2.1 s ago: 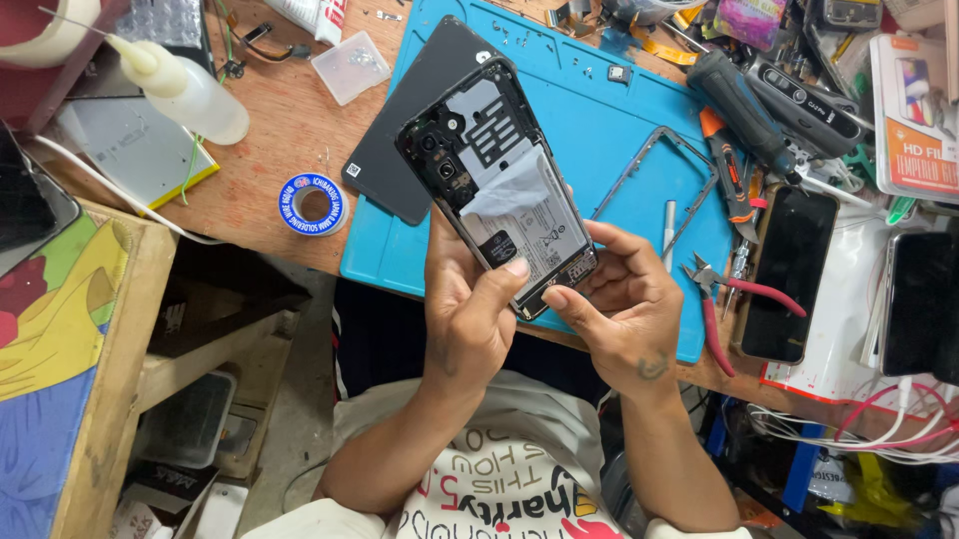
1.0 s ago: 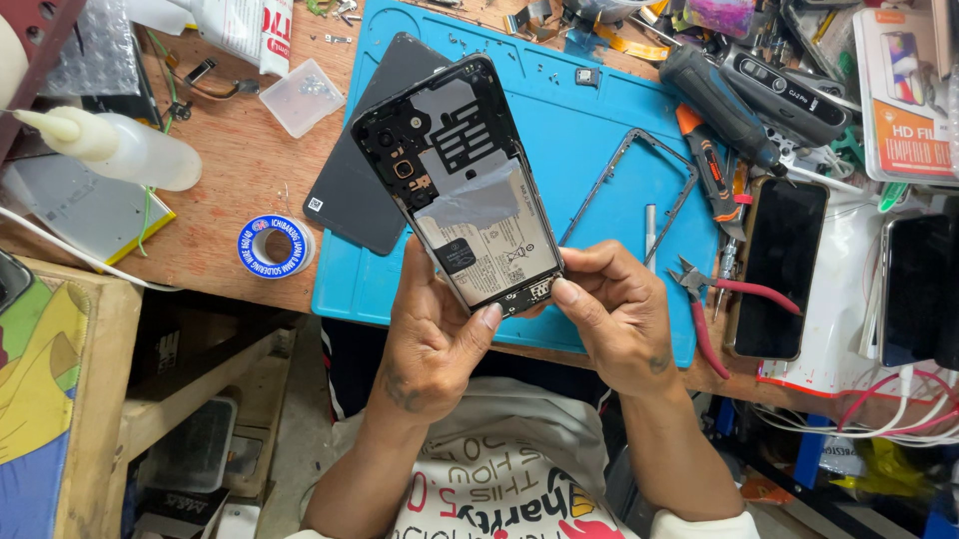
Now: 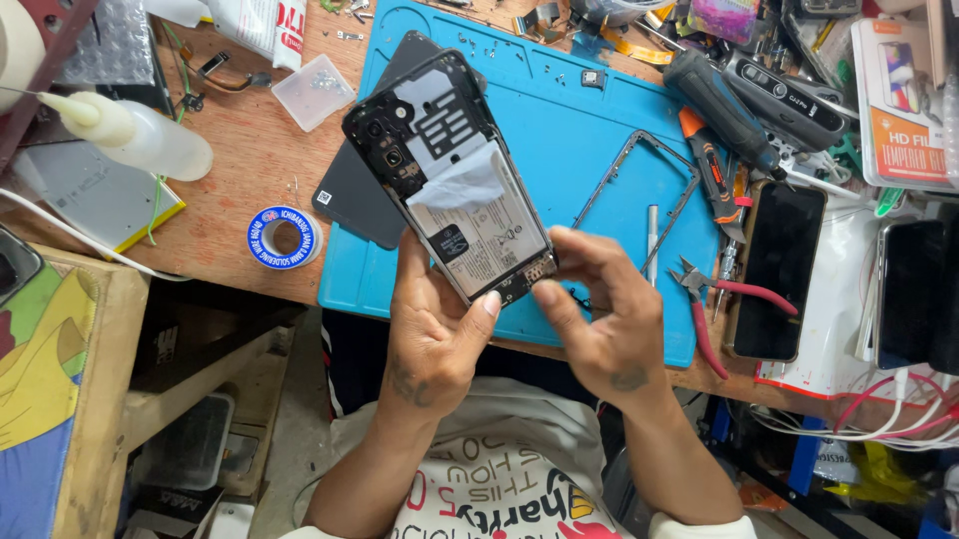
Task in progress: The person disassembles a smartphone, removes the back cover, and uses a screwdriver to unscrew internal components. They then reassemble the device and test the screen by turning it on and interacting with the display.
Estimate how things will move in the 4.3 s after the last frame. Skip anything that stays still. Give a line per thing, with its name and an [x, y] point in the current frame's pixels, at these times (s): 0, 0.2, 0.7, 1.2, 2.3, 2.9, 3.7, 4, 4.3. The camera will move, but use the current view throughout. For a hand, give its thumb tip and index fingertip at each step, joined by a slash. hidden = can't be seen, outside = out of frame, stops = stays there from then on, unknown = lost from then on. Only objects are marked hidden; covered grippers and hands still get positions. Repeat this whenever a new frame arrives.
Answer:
opened smartphone: [451, 180] [437, 174] [609, 164] [595, 188] [540, 205] [534, 211] [511, 238] [499, 233] [498, 237]
left hand: [489, 302]/[447, 198] [493, 295]/[448, 196] [539, 387]/[538, 273] [490, 335]/[463, 238] [536, 326]/[501, 235] [519, 308]/[495, 238] [441, 272]/[486, 244] [430, 266]/[474, 242] [429, 265]/[472, 242]
right hand: [542, 285]/[557, 231] [517, 297]/[517, 253] [593, 311]/[593, 292] [603, 332]/[589, 301] [572, 347]/[559, 311] [565, 343]/[554, 300] [597, 275]/[530, 286] [603, 293]/[543, 284] [546, 348]/[567, 269]

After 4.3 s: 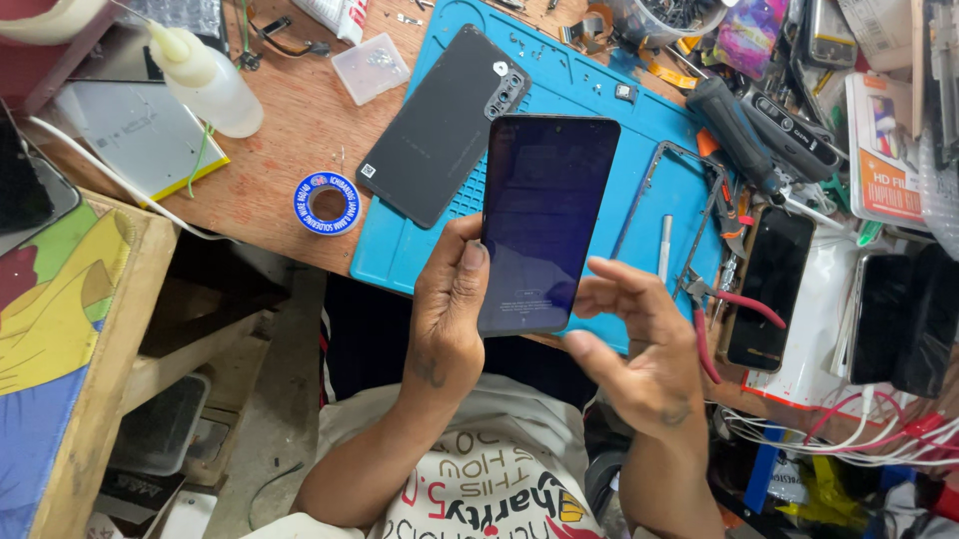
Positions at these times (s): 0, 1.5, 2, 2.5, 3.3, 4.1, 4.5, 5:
opened smartphone: [542, 223] [545, 226] [544, 226] [536, 221] [563, 203] [469, 228] [459, 211] [463, 212]
left hand: [475, 245]/[514, 227] [481, 248]/[515, 229] [478, 249]/[513, 228] [471, 250]/[509, 232] [517, 259]/[514, 187] [538, 265]/[502, 192] [511, 271]/[519, 174] [509, 272]/[523, 169]
right hand: [570, 337]/[594, 263] [554, 330]/[569, 239] [532, 347]/[555, 241] [599, 287]/[572, 256] [602, 292]/[589, 266] [524, 342]/[539, 310] [727, 266]/[733, 248] [743, 239]/[751, 208]

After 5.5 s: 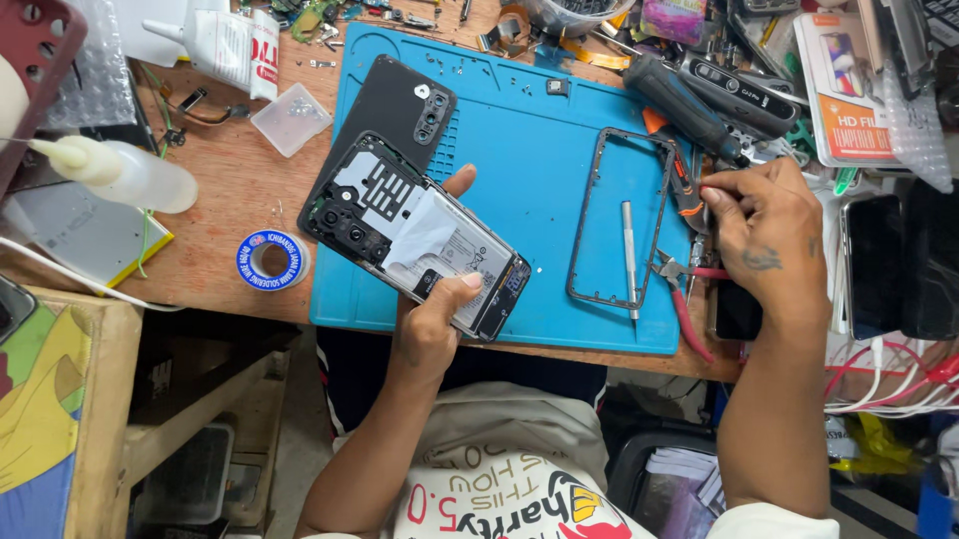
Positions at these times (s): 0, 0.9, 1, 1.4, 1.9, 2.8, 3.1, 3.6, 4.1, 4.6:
opened smartphone: [415, 235] [381, 249] stops
silver precision screwdriver with red cap: [698, 252] [675, 269] hidden hidden hidden [695, 245] hidden hidden hidden hidden
black phone frame: [620, 220] [620, 220] [620, 220] [620, 220] [620, 220] [620, 220] [620, 220] [643, 223] [651, 236] [651, 236]
left hand: [471, 278]/[475, 250] [433, 283]/[430, 254] [433, 284]/[428, 250] [432, 282]/[430, 254] [434, 281]/[432, 252] [433, 283]/[432, 259] [430, 283]/[430, 257] [433, 283]/[432, 264] [431, 281]/[429, 259] [430, 280]/[428, 253]
right hand: [705, 195]/[709, 177] [561, 284]/[561, 260] [548, 281]/[544, 262] [541, 296]/[548, 286] [585, 268]/[567, 213] [590, 267]/[562, 208] [575, 398]/[518, 399] [596, 299]/[612, 282] [530, 431]/[503, 361] [513, 380]/[502, 306]

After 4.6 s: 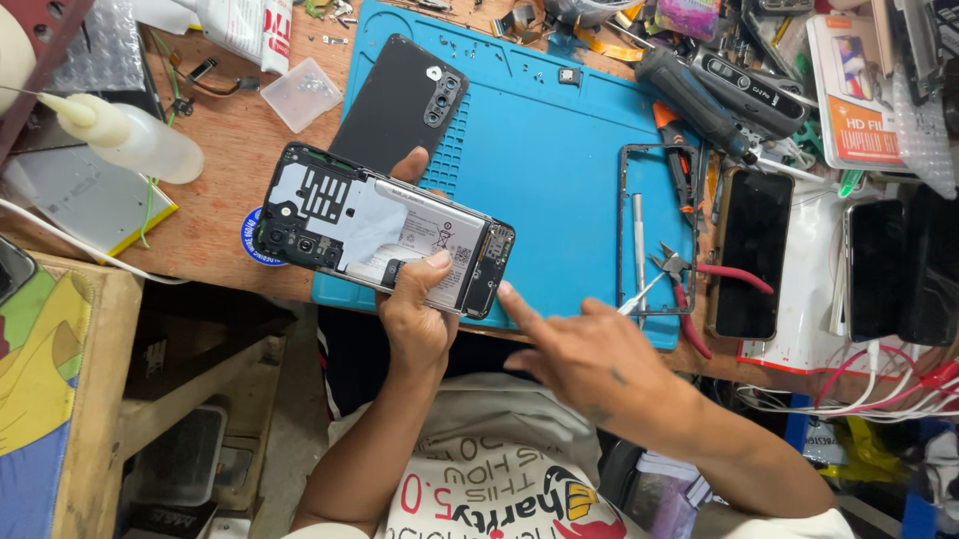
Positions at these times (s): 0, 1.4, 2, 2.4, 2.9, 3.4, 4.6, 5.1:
opened smartphone: [384, 229] [398, 226] [440, 231] [453, 241] [474, 264] [495, 257] [498, 248] [498, 248]
silver precision screwdriver with red cap: hidden hidden hidden hidden hidden hidden [746, 202] [726, 270]
left hand: [436, 265]/[434, 239] [453, 260]/[455, 245] [498, 264]/[466, 175] [505, 268]/[483, 231] [491, 318]/[498, 286] [482, 349]/[473, 292] [614, 372]/[591, 287] [630, 323]/[626, 267]
right hand: [516, 370]/[507, 295] [537, 360]/[544, 316] [501, 339]/[508, 204] [521, 328]/[519, 216] [541, 323]/[526, 217] [558, 309]/[532, 197] [646, 205]/[681, 104] [855, 219]/[774, 210]

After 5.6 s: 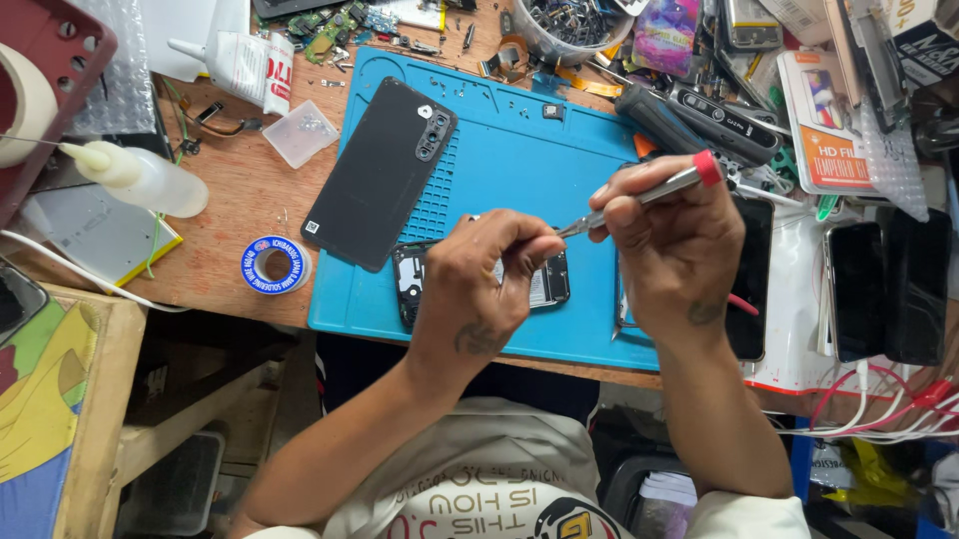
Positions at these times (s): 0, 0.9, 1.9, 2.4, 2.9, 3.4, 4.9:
silver precision screwdriver with red cap: [641, 196] [569, 88] [652, 236] [662, 265] [650, 291] [629, 279] hidden
left hand: [559, 242]/[546, 246] [416, 235]/[415, 247] [554, 288]/[543, 250] [542, 289]/[541, 275] [552, 296]/[550, 285] [535, 303]/[528, 251] [503, 327]/[500, 261]
right hand: [618, 206]/[633, 187] [547, 87]/[583, 39] [657, 235]/[701, 169] [649, 267]/[718, 205] [605, 301]/[688, 242] [588, 283]/[645, 234] [567, 284]/[576, 228]

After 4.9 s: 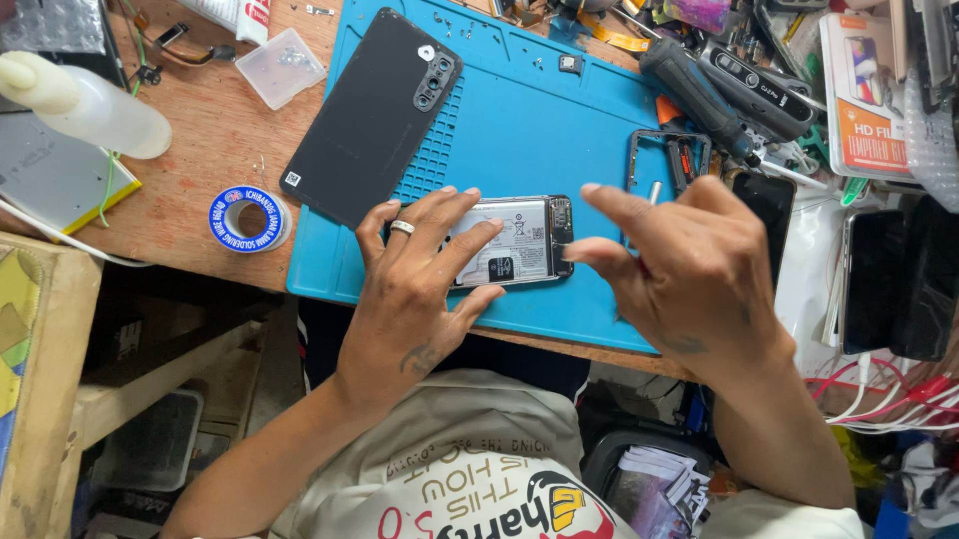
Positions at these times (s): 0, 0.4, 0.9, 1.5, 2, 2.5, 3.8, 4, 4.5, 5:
opened smartphone: [479, 243] [481, 244] [482, 245] [479, 241] [492, 238] [521, 237] [516, 240] [514, 238] [508, 240] [508, 244]
silver precision screwdriver with red cap: hidden hidden [613, 243] [610, 255] [696, 215] [751, 180] [612, 53] [626, 52] [586, 218] [541, 236]
left hand: [496, 298]/[498, 225] [497, 303]/[495, 227] [498, 302]/[495, 226] [500, 298]/[499, 210] [511, 298]/[513, 196] [486, 262]/[467, 189] [453, 267]/[460, 233] [430, 257]/[441, 233] [412, 256]/[425, 227] [407, 260]/[422, 219]
right hand: [573, 255]/[588, 190] [584, 248]/[601, 200] [583, 243]/[585, 206] [581, 264]/[604, 225] [667, 220]/[724, 179] [757, 168]/[812, 110] [597, 44]/[639, 17] [611, 46]/[652, 14] [580, 221]/[626, 181] [517, 240]/[551, 211]

